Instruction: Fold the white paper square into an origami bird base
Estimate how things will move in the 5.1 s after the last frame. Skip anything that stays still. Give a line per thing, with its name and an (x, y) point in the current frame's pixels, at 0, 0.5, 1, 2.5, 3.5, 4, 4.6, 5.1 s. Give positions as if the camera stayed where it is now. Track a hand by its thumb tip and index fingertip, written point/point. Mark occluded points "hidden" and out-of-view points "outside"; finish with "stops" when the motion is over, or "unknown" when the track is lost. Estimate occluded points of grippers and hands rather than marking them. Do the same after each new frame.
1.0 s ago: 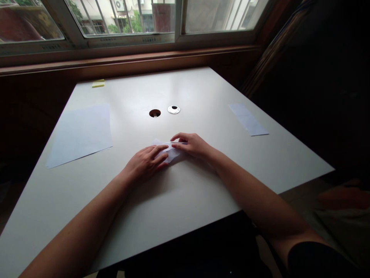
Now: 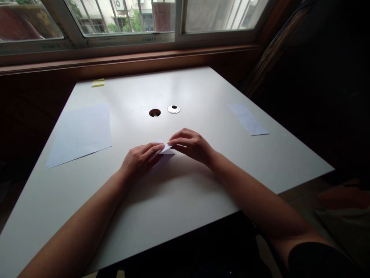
folded white origami paper: (166, 151) (162, 151) (164, 146) (164, 145) (165, 146) (164, 144) stops
right hand: (173, 147)/(168, 147) (174, 146)/(171, 146) (176, 145)/(171, 145) (179, 145)/(178, 141) (184, 147)/(184, 149) (184, 147)/(180, 143) (181, 142)/(177, 143) (182, 142)/(180, 142)

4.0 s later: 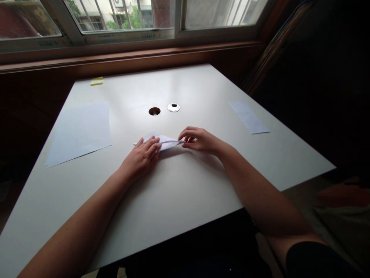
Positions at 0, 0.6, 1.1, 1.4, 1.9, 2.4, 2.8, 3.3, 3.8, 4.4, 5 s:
folded white origami paper: (164, 143) (162, 141) (162, 142) (163, 143) (164, 143) (163, 143) (164, 141) (167, 146) (162, 151) (160, 155) (158, 155)
left hand: (158, 154)/(163, 146) (155, 151)/(160, 146) (158, 153)/(162, 145) (158, 154)/(162, 144) (158, 154)/(164, 141) (158, 153)/(164, 140) (158, 152)/(164, 140) (162, 157)/(167, 143) (158, 149)/(156, 133) (158, 149)/(159, 144) (154, 145)/(152, 147)
right hand: (184, 146)/(180, 142) (181, 140)/(177, 141) (182, 140)/(180, 140) (182, 141)/(177, 136) (182, 146)/(179, 140) (181, 141)/(177, 141) (181, 139)/(183, 141) (178, 138)/(177, 141) (172, 145)/(168, 141) (168, 151)/(167, 148) (172, 149)/(178, 149)

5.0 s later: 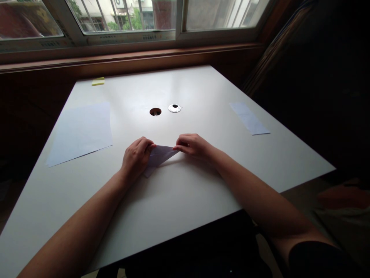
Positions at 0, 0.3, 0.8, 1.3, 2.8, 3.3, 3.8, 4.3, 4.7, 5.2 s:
folded white origami paper: (159, 155) (159, 155) (158, 154) (157, 153) (159, 153) (167, 151) (166, 150) (167, 147) stops
left hand: (155, 145)/(153, 147) (153, 144)/(152, 147) (152, 143)/(151, 145) (150, 142)/(150, 144) (149, 142)/(149, 136) (166, 162)/(171, 145) (166, 162)/(167, 143) (159, 155)/(167, 145) (155, 152)/(165, 146) (153, 151)/(163, 145)
right hand: (173, 149)/(179, 149) (179, 146)/(181, 148) (177, 149)/(179, 152) (177, 148)/(179, 150) (181, 143)/(182, 147) (179, 142)/(177, 139) (182, 144)/(178, 145) (185, 143)/(179, 133) (179, 142)/(179, 144) (187, 137)/(183, 139)

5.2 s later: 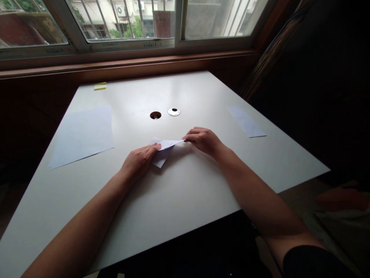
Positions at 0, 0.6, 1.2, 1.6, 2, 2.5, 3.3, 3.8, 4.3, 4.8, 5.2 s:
folded white origami paper: (164, 150) (163, 148) (166, 149) (165, 150) (170, 149) (165, 150) (168, 150) (166, 149) (167, 147) (168, 140) (164, 141)
left hand: (153, 153)/(163, 148) (151, 153)/(160, 147) (155, 154)/(163, 146) (154, 153)/(160, 140) (162, 162)/(169, 149) (163, 160)/(166, 151) (160, 162)/(167, 157) (152, 167)/(159, 169) (154, 166)/(159, 168) (162, 164)/(169, 158) (166, 171)/(175, 165)
right hand: (186, 139)/(182, 141) (194, 133)/(190, 134) (184, 139)/(180, 139) (187, 138)/(183, 137) (194, 134)/(183, 134) (167, 154)/(159, 145) (175, 143)/(173, 131) unknown

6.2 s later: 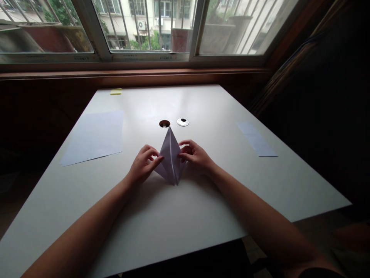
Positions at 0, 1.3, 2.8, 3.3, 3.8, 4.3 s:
folded white origami paper: (171, 158) (165, 168) (164, 172) (165, 178) (168, 168) (174, 157)
left hand: (163, 157)/(160, 159) (164, 158)/(160, 145) (160, 152)/(159, 158) (155, 148)/(156, 150) (152, 146)/(154, 149) (162, 158)/(162, 153)
right hand: (179, 155)/(179, 146) (175, 164)/(174, 155) (167, 175)/(168, 165) (169, 181)/(171, 173) (173, 170)/(171, 162) (176, 162)/(174, 152)

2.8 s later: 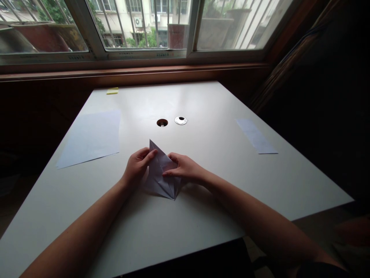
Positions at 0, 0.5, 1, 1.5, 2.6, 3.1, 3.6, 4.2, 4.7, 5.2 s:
folded white origami paper: (161, 172) (162, 179) (165, 168) (171, 157) (169, 161) (167, 164) (166, 166) (165, 160) (163, 169) (161, 166)
left hand: (156, 152)/(156, 158) (151, 148)/(153, 150) (148, 147)/(151, 149) (158, 158)/(158, 153) (159, 158)/(158, 160) (159, 157)/(157, 161) (161, 157)/(157, 162) (157, 154)/(153, 159) (164, 161)/(155, 151) (162, 160)/(155, 145)
right hand: (164, 175)/(165, 165) (166, 181)/(168, 173) (170, 171)/(168, 162) (173, 162)/(171, 152) (170, 166)/(170, 157) (170, 164)/(166, 159) (169, 160)/(166, 157) (174, 153)/(173, 150) (170, 160)/(172, 158) (171, 156)/(170, 158)

